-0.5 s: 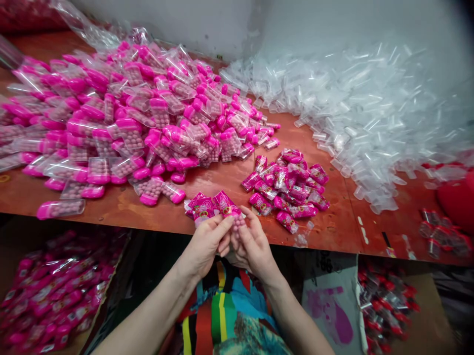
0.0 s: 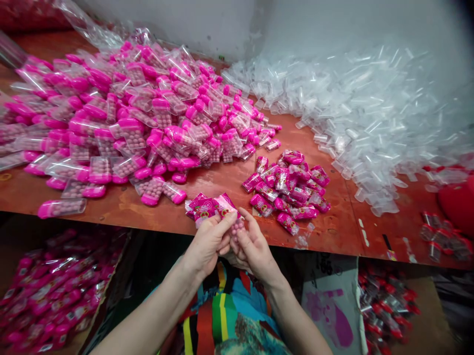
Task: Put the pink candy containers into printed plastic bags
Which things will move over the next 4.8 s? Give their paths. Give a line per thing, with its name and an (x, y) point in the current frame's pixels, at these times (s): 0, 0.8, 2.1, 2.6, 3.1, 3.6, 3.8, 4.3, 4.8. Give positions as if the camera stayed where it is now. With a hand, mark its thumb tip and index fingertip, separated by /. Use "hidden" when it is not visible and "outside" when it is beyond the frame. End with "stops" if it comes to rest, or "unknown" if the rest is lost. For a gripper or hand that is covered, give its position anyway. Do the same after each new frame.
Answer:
clear candy container with pink cap: (236, 229) (233, 222) (275, 185) hidden hidden hidden hidden hidden hidden
pink printed plastic bag: (226, 206) (226, 209) (275, 183) hidden hidden hidden hidden hidden hidden
clear candy container with pink cap: (174, 193) (174, 193) (174, 193) (174, 193) (176, 189) (254, 190) (252, 208) (238, 198) (241, 195)
pink printed plastic bag: hidden hidden hidden hidden hidden (202, 205) (201, 197) (216, 197) (213, 190)
left hand: (237, 213)/(236, 225) (234, 213)/(233, 228) (235, 231)/(242, 236) (202, 230)/(209, 211) (204, 230)/(210, 223) (203, 222)/(208, 204) (211, 221)/(216, 204) (224, 223)/(228, 222) (217, 200)/(217, 210)
right hand: (238, 230)/(238, 210) (237, 230)/(239, 211) (277, 199)/(267, 202) (207, 183)/(202, 176) (180, 194)/(175, 182) (253, 189)/(253, 182) (250, 197)/(248, 201) (220, 202)/(223, 193) (224, 197)/(228, 187)

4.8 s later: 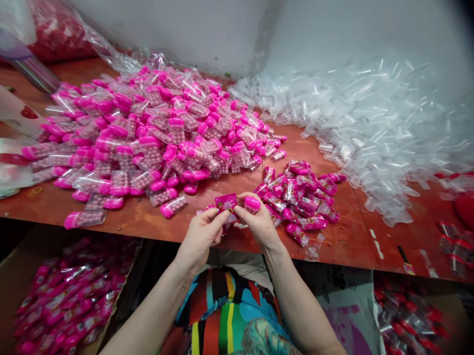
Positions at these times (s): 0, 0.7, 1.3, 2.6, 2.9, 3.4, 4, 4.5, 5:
clear candy container with pink cap: (252, 206) (245, 202) (246, 206) (234, 215) (233, 219) (237, 221) (235, 222) (231, 223) (228, 222)
pink printed plastic bag: (226, 202) (224, 197) (213, 196) (219, 197) (220, 195) (222, 199) (227, 204) (223, 206) (224, 215)
left hand: (229, 211)/(229, 221) (231, 200)/(227, 213) (217, 198)/(213, 207) (223, 200)/(224, 212) (228, 202)/(227, 215) (234, 206)/(232, 219) (235, 212)/(236, 221) (230, 209)/(231, 224) (219, 201)/(217, 205)
right hand: (236, 208)/(239, 199) (233, 200)/(235, 195) (240, 202)/(231, 206) (234, 218)/(239, 207) (229, 225)/(236, 208) (229, 224)/(237, 209) (238, 221)/(240, 208) (239, 222)/(237, 209) (236, 228)/(231, 213)

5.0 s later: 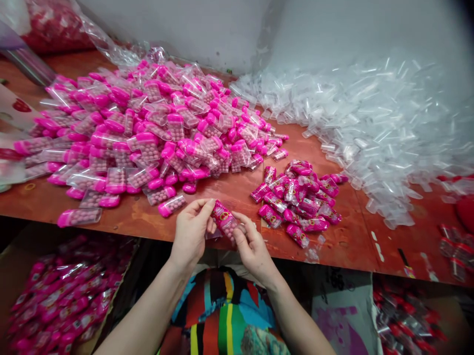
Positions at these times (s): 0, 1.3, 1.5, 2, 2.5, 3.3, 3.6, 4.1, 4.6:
clear candy container with pink cap: (227, 223) (294, 194) hidden hidden hidden hidden hidden hidden hidden
pink printed plastic bag: (223, 216) (293, 191) hidden hidden hidden hidden hidden hidden hidden
clear candy container with pink cap: (172, 206) (172, 206) (172, 206) (172, 206) (172, 206) (166, 208) (167, 211) (218, 203) (231, 218)
pink printed plastic bag: hidden (212, 217) (210, 216) (206, 214) (215, 205) (116, 216) (123, 214) (180, 199) (212, 196)
left hand: (218, 202)/(216, 205) (213, 226)/(217, 227) (205, 221)/(208, 217) (213, 222)/(214, 225) (222, 212)/(215, 226) (127, 221)/(119, 233) (132, 220)/(121, 233) (183, 204)/(179, 213) (216, 204)/(216, 213)
right hand: (235, 230)/(230, 214) (274, 211)/(288, 193) (212, 233)/(215, 212) (221, 228)/(216, 211) (226, 209)/(225, 201) (174, 207)/(168, 206) (171, 215)/(166, 206) (209, 210)/(219, 194) (222, 225)/(234, 208)

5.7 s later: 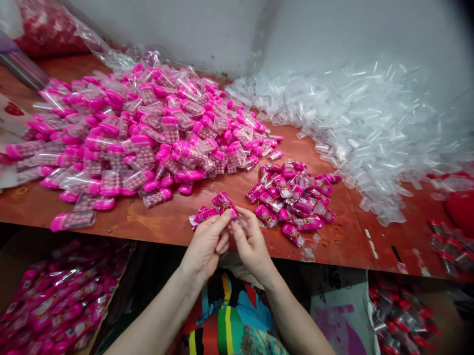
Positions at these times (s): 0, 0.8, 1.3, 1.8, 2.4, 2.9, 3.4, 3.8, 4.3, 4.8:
pink printed plastic bag: (224, 204) (225, 209) (228, 211) (228, 213) hidden hidden hidden hidden hidden hidden
pink printed plastic bag: hidden hidden hidden hidden (208, 218) (202, 215) (203, 205) (187, 202) (182, 193) (185, 190)
left hand: (232, 212)/(235, 226) (228, 209)/(226, 226) (236, 218)/(235, 233) (238, 220)/(237, 234) (220, 233)/(222, 246) (207, 224)/(207, 234) (212, 209)/(206, 224) (188, 199)/(187, 210) (182, 194)/(182, 207) (186, 187)/(184, 198)
right hand: (236, 224)/(235, 211) (236, 227)/(235, 213) (240, 224)/(238, 212) (240, 224)/(237, 214) (279, 207)/(293, 192) (219, 222)/(213, 214) (217, 208)/(215, 202) (203, 190)/(196, 186) (195, 166)/(197, 156) (212, 149)/(209, 141)

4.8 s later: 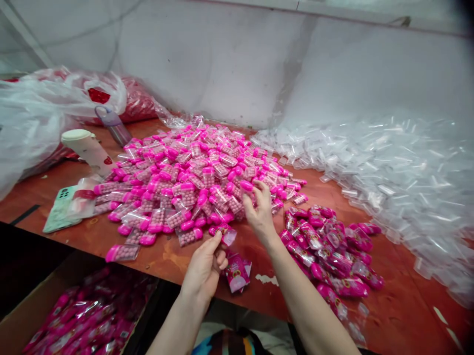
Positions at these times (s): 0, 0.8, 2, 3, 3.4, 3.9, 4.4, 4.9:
clear candy container with pink cap: (250, 189) (254, 255) (257, 257) hidden hidden hidden hidden hidden
pink printed plastic bag: (224, 235) (242, 231) (254, 248) hidden hidden hidden hidden hidden
pink printed plastic bag: hidden hidden hidden (236, 259) (238, 257) (256, 243) (240, 227) (232, 221)
left hand: (225, 232)/(220, 241) (244, 236)/(244, 252) (264, 260)/(262, 274) (242, 268)/(241, 269) (243, 266)/(242, 271) (251, 256)/(241, 243) (248, 231)/(241, 245) (236, 223)/(229, 232)
right hand: (247, 197)/(244, 189) (257, 258)/(254, 244) (262, 265)/(257, 248) (248, 269)/(242, 260) (249, 264)/(246, 251) (262, 251)/(258, 259) (248, 233)/(249, 249) (249, 194)/(250, 194)

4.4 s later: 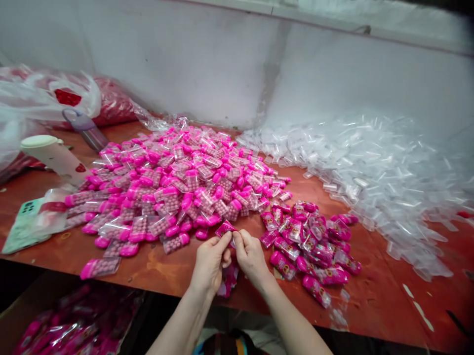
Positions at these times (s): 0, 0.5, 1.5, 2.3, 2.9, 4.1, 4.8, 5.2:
clear candy container with pink cap: hidden (236, 198) (243, 264) (243, 273) (244, 276) hidden hidden hidden
pink printed plastic bag: (226, 230) (218, 224) (225, 242) (229, 249) (235, 253) hidden hidden hidden
clear candy container with pink cap: hidden hidden (240, 229) (240, 229) (240, 229) (240, 229) (255, 254) (259, 256)
pink printed plastic bag: hidden hidden hidden hidden hidden (224, 267) (233, 253) (234, 253)
left hand: (233, 233)/(228, 248) (221, 226)/(215, 235) (229, 244)/(224, 257) (239, 257)/(238, 265) (248, 261)/(243, 277) (227, 280)/(232, 265) (236, 264)/(238, 251) (240, 256)/(230, 246)
right hand: (235, 235)/(236, 250) (235, 195)/(236, 195) (246, 258)/(243, 249) (246, 272)/(248, 250) (250, 272)/(248, 252) (252, 233)/(252, 227) (253, 253)/(257, 241) (251, 260)/(255, 244)

